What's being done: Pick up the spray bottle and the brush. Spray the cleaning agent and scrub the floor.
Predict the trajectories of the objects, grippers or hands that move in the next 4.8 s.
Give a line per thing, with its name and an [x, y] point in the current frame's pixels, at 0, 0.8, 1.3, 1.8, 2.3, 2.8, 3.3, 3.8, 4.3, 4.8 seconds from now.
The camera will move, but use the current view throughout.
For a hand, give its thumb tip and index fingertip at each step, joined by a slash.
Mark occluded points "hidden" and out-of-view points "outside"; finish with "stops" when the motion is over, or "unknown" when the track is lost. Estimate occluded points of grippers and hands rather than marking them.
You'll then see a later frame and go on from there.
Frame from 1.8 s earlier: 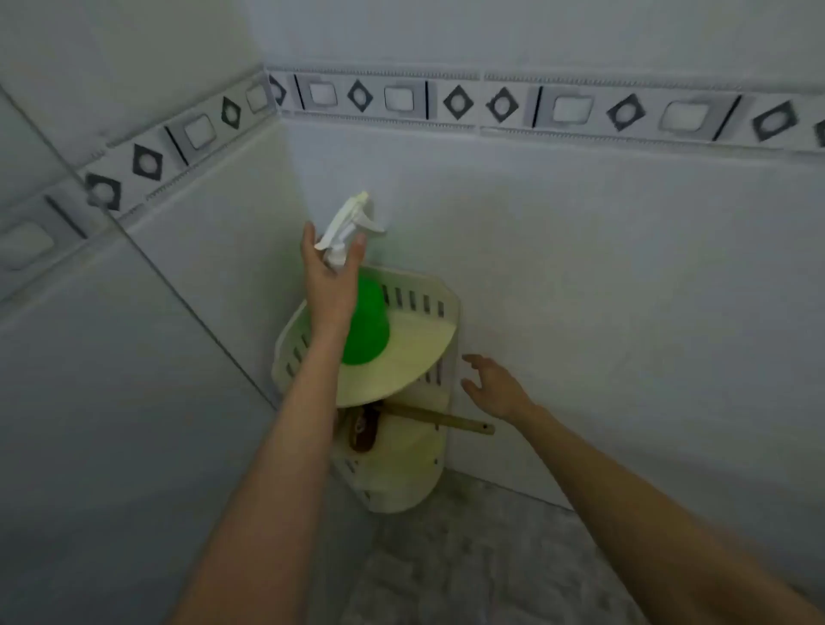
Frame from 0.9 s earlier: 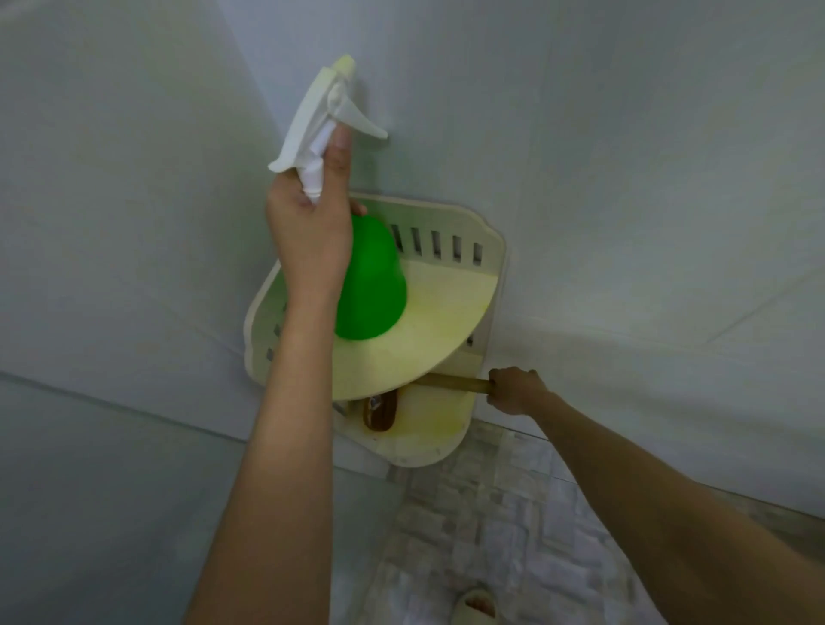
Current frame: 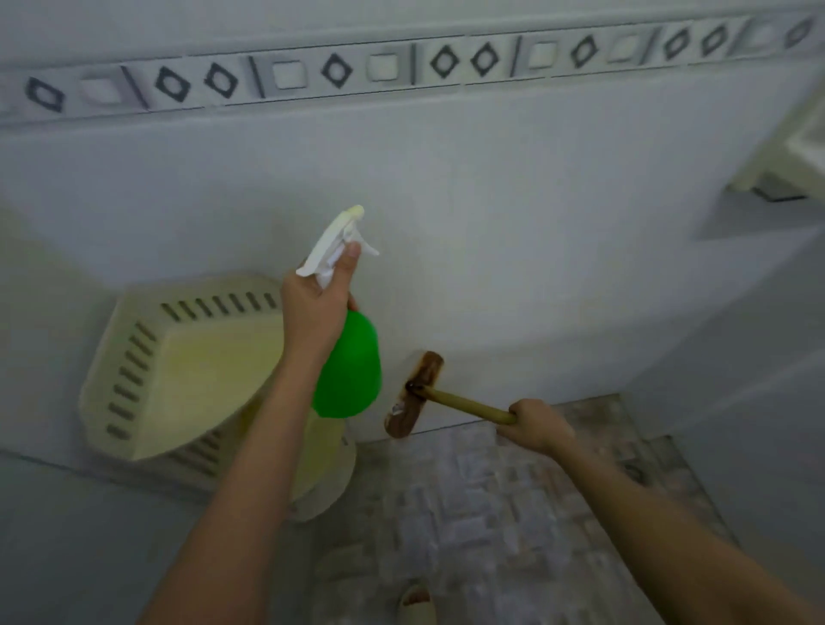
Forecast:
green spray bottle: [351, 348] [731, 477] [684, 532] [614, 543] [589, 552] [580, 549] [587, 545] [591, 539] [591, 532] [596, 525]
wooden-handled scrub brush: [431, 393] outside [822, 610] [739, 619] [722, 624] outside [722, 621] [710, 606] [699, 580] [703, 572]
left hand: [352, 245]/[357, 254] outside/[809, 446] [788, 543]/[783, 541] [691, 575]/[682, 572] [665, 572]/[649, 574] [657, 570]/[633, 572] [663, 558]/[643, 565] [668, 553]/[647, 559] [666, 539]/[649, 543] [669, 535]/[662, 535]
right hand: [495, 428]/[511, 431] outside outside outside outside outside outside outside [709, 615]/[711, 598] [717, 603]/[717, 596]

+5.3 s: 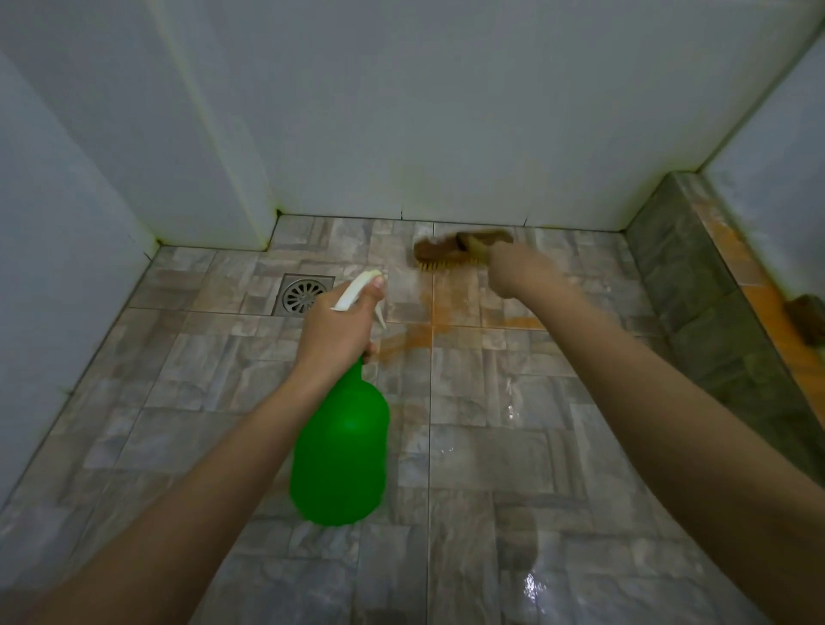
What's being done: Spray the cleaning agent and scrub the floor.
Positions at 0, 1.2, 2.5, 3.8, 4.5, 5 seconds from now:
green spray bottle: [344, 423] [377, 455] [390, 405] [352, 399] [387, 401] [376, 399]
wooden-handled scrub brush: [469, 246] [580, 334] [562, 277] [483, 233] [596, 231] [545, 231]
left hand: [376, 273]/[381, 291] [427, 293]/[430, 316] [426, 254]/[430, 277] [369, 249]/[381, 266] [413, 255]/[424, 278] [400, 252]/[412, 275]
right hand: [512, 272]/[488, 256] [633, 329]/[628, 342] [619, 280]/[598, 261] [518, 297]/[512, 258] [613, 288]/[606, 251] [553, 287]/[551, 263]

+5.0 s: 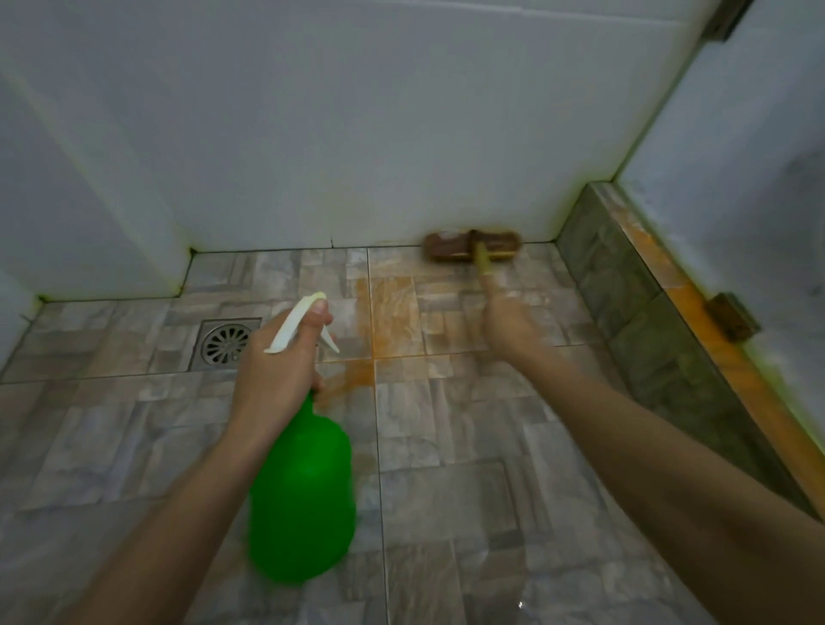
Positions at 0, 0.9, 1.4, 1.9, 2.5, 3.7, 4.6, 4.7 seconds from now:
green spray bottle: [303, 466] [70, 557] [104, 542] [258, 377] [249, 362] [176, 410] [376, 350] [377, 355]
wooden-handled scrub brush: [478, 249] [222, 259] [244, 262] [421, 244] [411, 247] [291, 254] [527, 242] [527, 248]
left hand: [315, 293]/[335, 315] [37, 356]/[95, 377] [72, 351]/[116, 368] [283, 233]/[293, 270] [248, 214]/[255, 254] [167, 249]/[193, 284] [407, 215]/[417, 241] [410, 218]/[419, 247]
right hand: [492, 305]/[488, 280] [243, 332]/[242, 282] [292, 328]/[268, 277] [437, 308]/[431, 268] [401, 312]/[407, 284] [323, 314]/[309, 264] [535, 290]/[540, 259] [520, 289]/[521, 258]

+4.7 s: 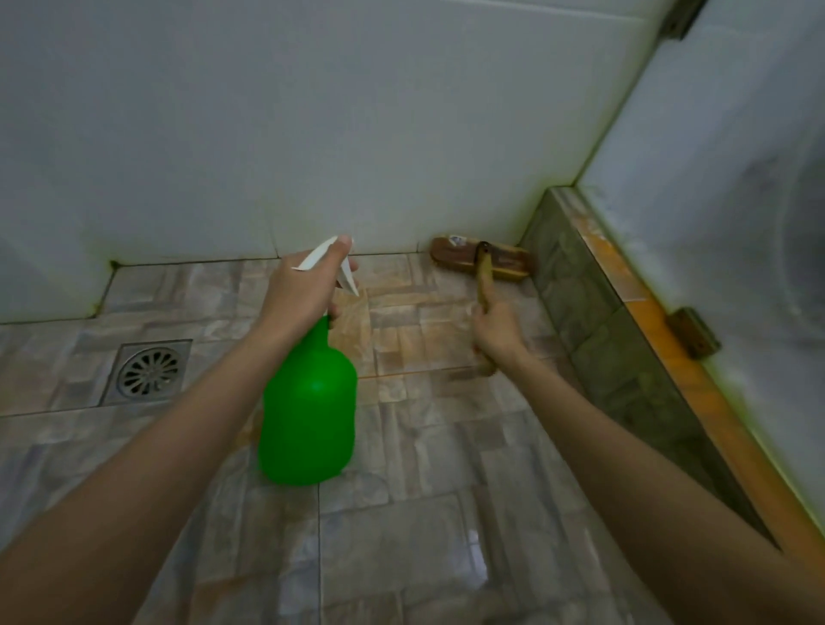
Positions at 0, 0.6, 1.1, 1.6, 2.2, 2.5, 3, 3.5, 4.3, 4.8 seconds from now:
green spray bottle: [311, 389] [290, 386] [297, 375] [309, 368] [327, 383] [376, 411] [434, 460] [401, 473] [374, 616] outside
wooden-handled scrub brush: [485, 260] [514, 267] [534, 277] [542, 290] [580, 368] [605, 419] [631, 465] [669, 537] outside outside
left hand: [345, 233]/[358, 265] [308, 233]/[325, 255] [322, 222]/[338, 249] [337, 221]/[349, 250] [372, 232]/[383, 267] [482, 279]/[471, 313] [566, 344]/[539, 385] [549, 366]/[536, 382] [569, 503]/[528, 494] [535, 490]/[526, 523]
right hand: [478, 305]/[479, 270] [435, 276]/[455, 285] [456, 266]/[473, 275] [454, 281]/[473, 290] [488, 361]/[498, 361] [505, 410]/[518, 412] [526, 458]/[537, 466] [550, 523]/[554, 522] outside outside

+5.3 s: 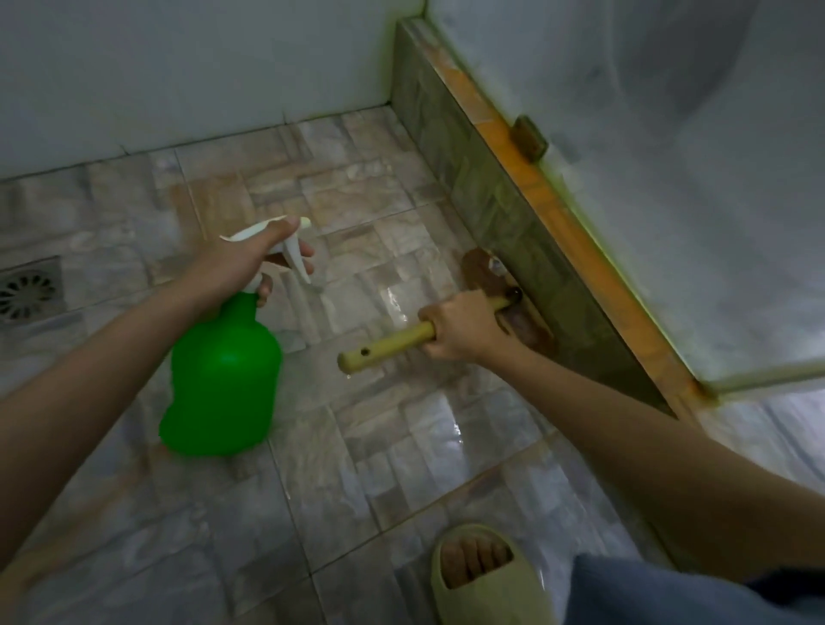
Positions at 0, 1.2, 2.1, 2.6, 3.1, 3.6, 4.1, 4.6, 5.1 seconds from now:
green spray bottle: [228, 361] [243, 379] [300, 437] [270, 397] [219, 331] [191, 312] [140, 344] [91, 373] [64, 415]
wooden-handled scrub brush: [505, 300] [434, 254] [456, 281] [454, 293] [379, 160] [341, 130] [279, 120] [239, 170] [172, 164]
left hand: [291, 214]/[310, 229] [298, 216]/[319, 239] [403, 284]/[403, 321] [345, 231]/[357, 259] [240, 165]/[261, 191] [190, 150]/[210, 167] [122, 176]/[164, 209] [59, 189]/[109, 218] [11, 231]/[73, 266]
right hand: [426, 342]/[441, 336] [474, 298]/[462, 287] [509, 324]/[481, 287] [505, 304]/[485, 297] [418, 193]/[406, 171] [379, 147]/[379, 148] [322, 146]/[285, 116] [278, 179]/[266, 172] [224, 187]/[181, 156]

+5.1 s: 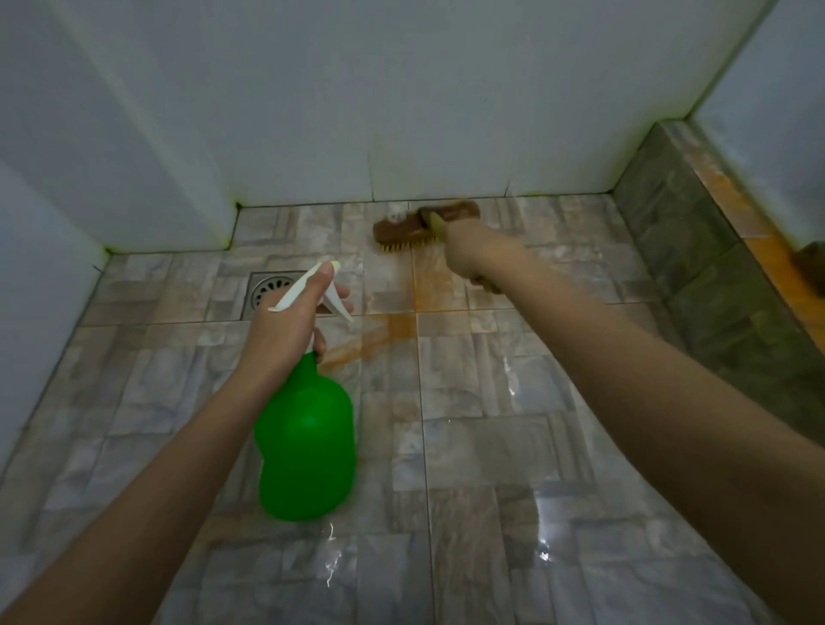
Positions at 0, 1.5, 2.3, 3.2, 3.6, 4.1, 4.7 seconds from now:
green spray bottle: [305, 420] [303, 479] [285, 544] outside outside outside outside
wooden-handled scrub brush: [429, 223] [487, 279] [423, 292] [371, 313] [330, 392] [195, 400] [115, 388]
left hand: [327, 261]/[349, 295] [364, 314]/[360, 365] [338, 351]/[341, 406] [213, 392]/[244, 427] [138, 435]/[182, 458] [35, 456]/[101, 473] outside
right hand: [466, 251]/[435, 216] [539, 323]/[490, 262] [477, 333]/[424, 271] [412, 347]/[376, 299] [387, 429]/[328, 362] [286, 439]/[202, 381] [181, 383]/[138, 354]

